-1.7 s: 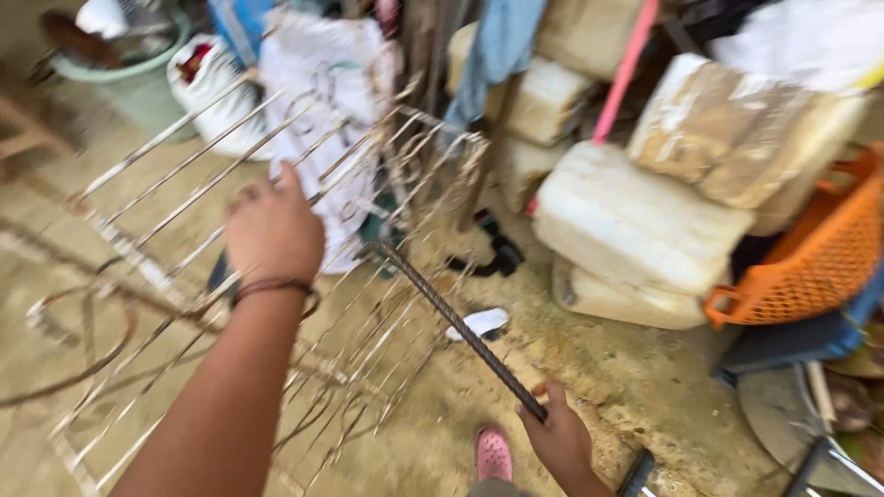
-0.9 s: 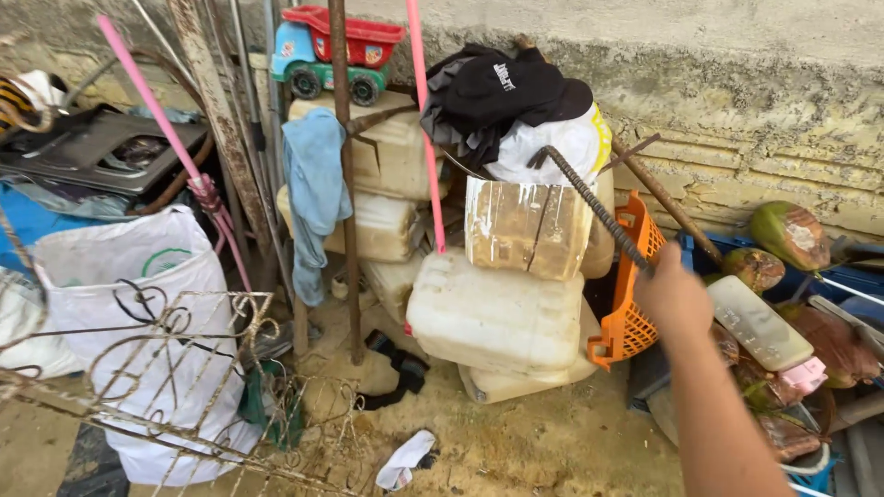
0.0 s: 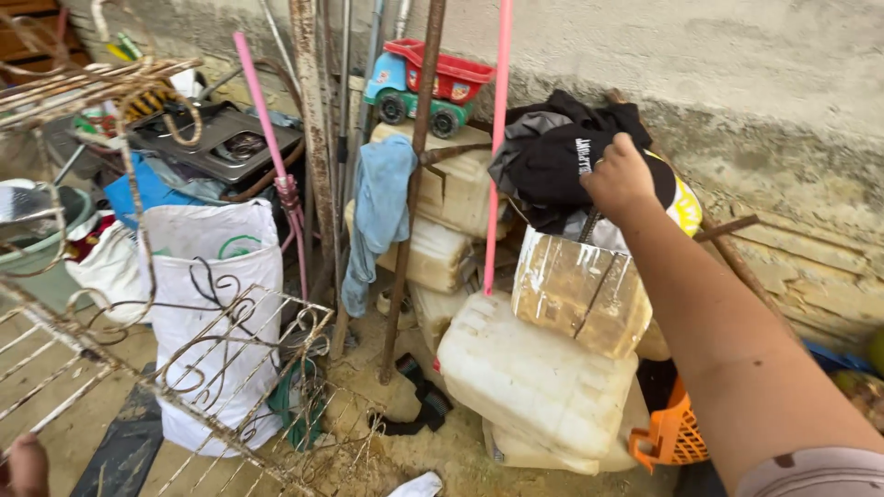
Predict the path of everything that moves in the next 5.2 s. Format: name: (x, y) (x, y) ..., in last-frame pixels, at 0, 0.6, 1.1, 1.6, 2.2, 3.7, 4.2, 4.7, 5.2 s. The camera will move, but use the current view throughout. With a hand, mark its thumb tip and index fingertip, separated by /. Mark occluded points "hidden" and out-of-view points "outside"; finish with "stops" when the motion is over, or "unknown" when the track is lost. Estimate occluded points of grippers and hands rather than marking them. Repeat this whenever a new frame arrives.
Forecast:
dark ribbed metal rod with hooked end: (591, 221) (545, 182) stops
right hand: (598, 181)/(604, 186) (408, 193)/(414, 165) (111, 319)/(113, 245) (81, 305)/(105, 258) (160, 261)/(161, 247) outside outside outside/(130, 484) outside

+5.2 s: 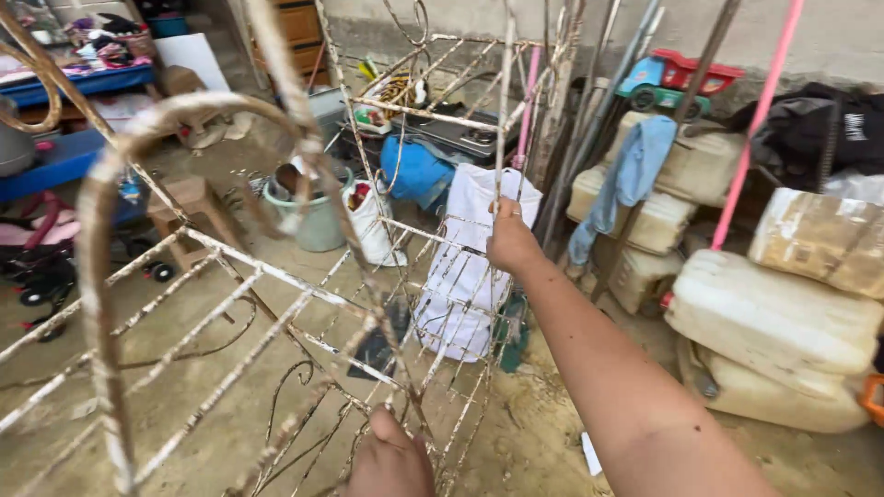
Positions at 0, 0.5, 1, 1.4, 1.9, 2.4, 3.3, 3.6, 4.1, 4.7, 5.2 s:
rusty white tiered wire rack: (401, 311) (366, 257) (374, 230) (364, 235) (339, 247) (308, 310) (296, 409) (302, 420) (242, 351) (219, 282) (251, 236)
left hand: (421, 441)/(379, 418) (294, 309)/(272, 305) (279, 241)/(272, 233) (288, 233)/(283, 223) (277, 231)/(276, 218) (269, 260)/(271, 245) (191, 380)/(193, 362) (147, 496)/(156, 481) (132, 480)/(128, 464) (98, 342)/(106, 332) (162, 235)/(169, 228)
right hand: (492, 239)/(498, 208) (441, 202)/(446, 173) (449, 197)/(454, 176) (444, 206)/(447, 187) (407, 243)/(412, 228) (350, 358)/(352, 356) outside outside/(521, 485) (369, 338)/(405, 290) (343, 235)/(344, 207) (340, 226)/(349, 202)

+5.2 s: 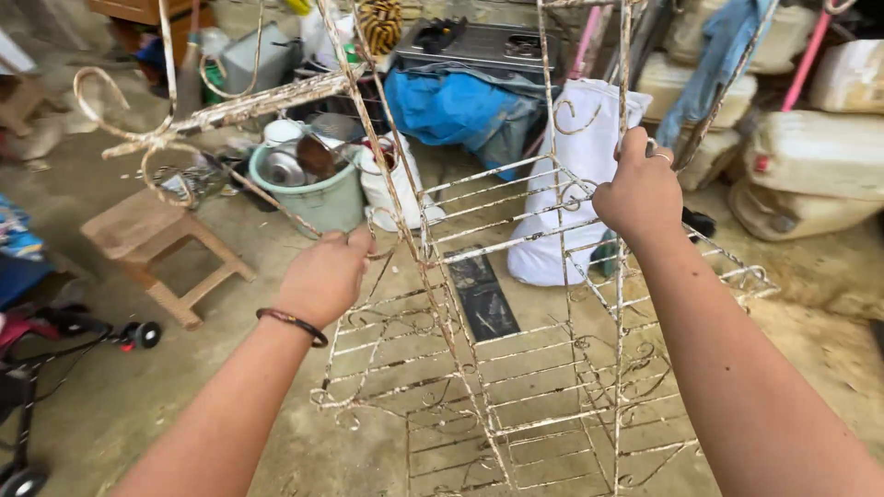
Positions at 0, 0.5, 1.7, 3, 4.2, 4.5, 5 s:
rusty white tiered wire rack: (504, 228) (530, 241) (533, 346) (324, 315) (253, 310) (273, 303) (188, 357)
left hand: (364, 263)/(366, 251) (381, 215)/(393, 209) (340, 358)/(345, 357) (440, 361)/(441, 350) (176, 111)/(223, 105) (173, 112)/(196, 174) (114, 244)/(188, 310)
right hand: (614, 186)/(629, 152) (661, 239)/(700, 199) (689, 409)/(719, 399) outside/(41, 423) (212, 252)/(344, 204) (261, 263)/(378, 191) (346, 338)/(402, 212)

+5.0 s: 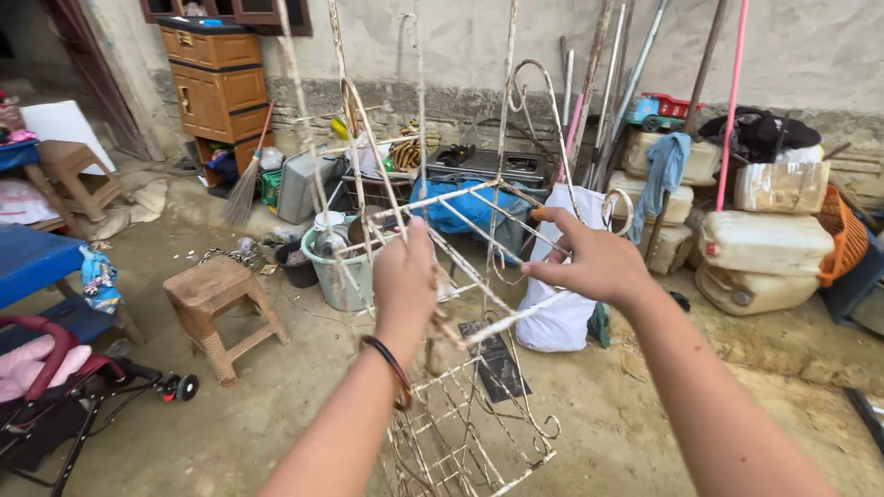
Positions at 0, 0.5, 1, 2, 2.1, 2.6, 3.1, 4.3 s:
rusty white tiered wire rack: (435, 290) (387, 332) (389, 333) (317, 275) (296, 288) (212, 323) (263, 291) (226, 249)
left hand: (417, 220)/(430, 267) (479, 261)/(476, 284) (359, 275)/(325, 259) (243, 210)/(217, 204) (208, 228)/(176, 222) (188, 336)/(150, 362) (275, 225)/(254, 245) (62, 274)/outside
right hand: (527, 274)/(540, 215) (561, 220)/(558, 214) (604, 213)/(611, 200) (450, 225)/(523, 183) (451, 221)/(517, 176) (417, 175)/(476, 124) (300, 238)/(342, 182) (244, 256)/(252, 250)

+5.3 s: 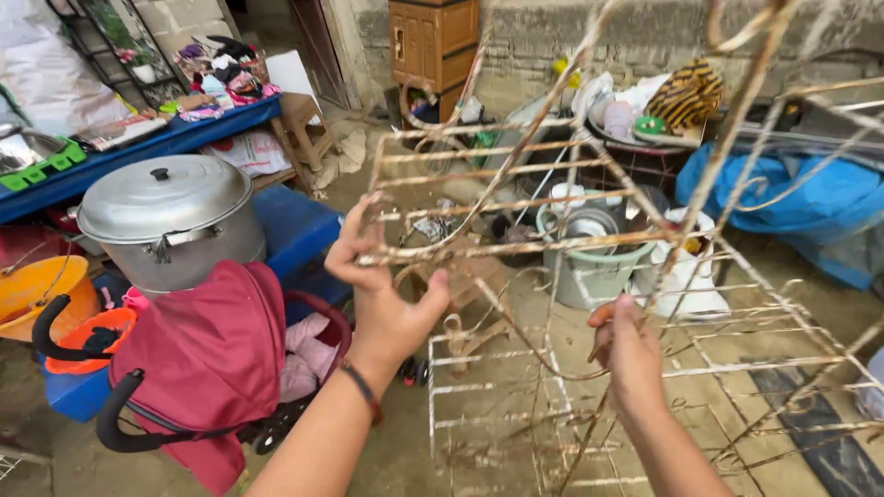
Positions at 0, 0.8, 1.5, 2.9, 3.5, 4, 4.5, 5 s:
rusty white tiered wire rack: (649, 311) (489, 296) (370, 305) (290, 319) (291, 330) (316, 333) (300, 332) (346, 350)
left hand: (439, 266)/(373, 239) (320, 246)/(251, 227) (138, 264)/(29, 243) (99, 231)/(37, 196) (84, 222)/(72, 218) (101, 222)/(92, 204) (107, 247)/(99, 239) (153, 303)/(160, 292)
right hand: (626, 301)/(595, 325) (524, 273)/(500, 306) (380, 301)/(362, 334) (320, 282)/(306, 301) (330, 292)/(311, 311) (335, 295)/(315, 315) (371, 298)/(352, 316) (429, 327)/(417, 329)

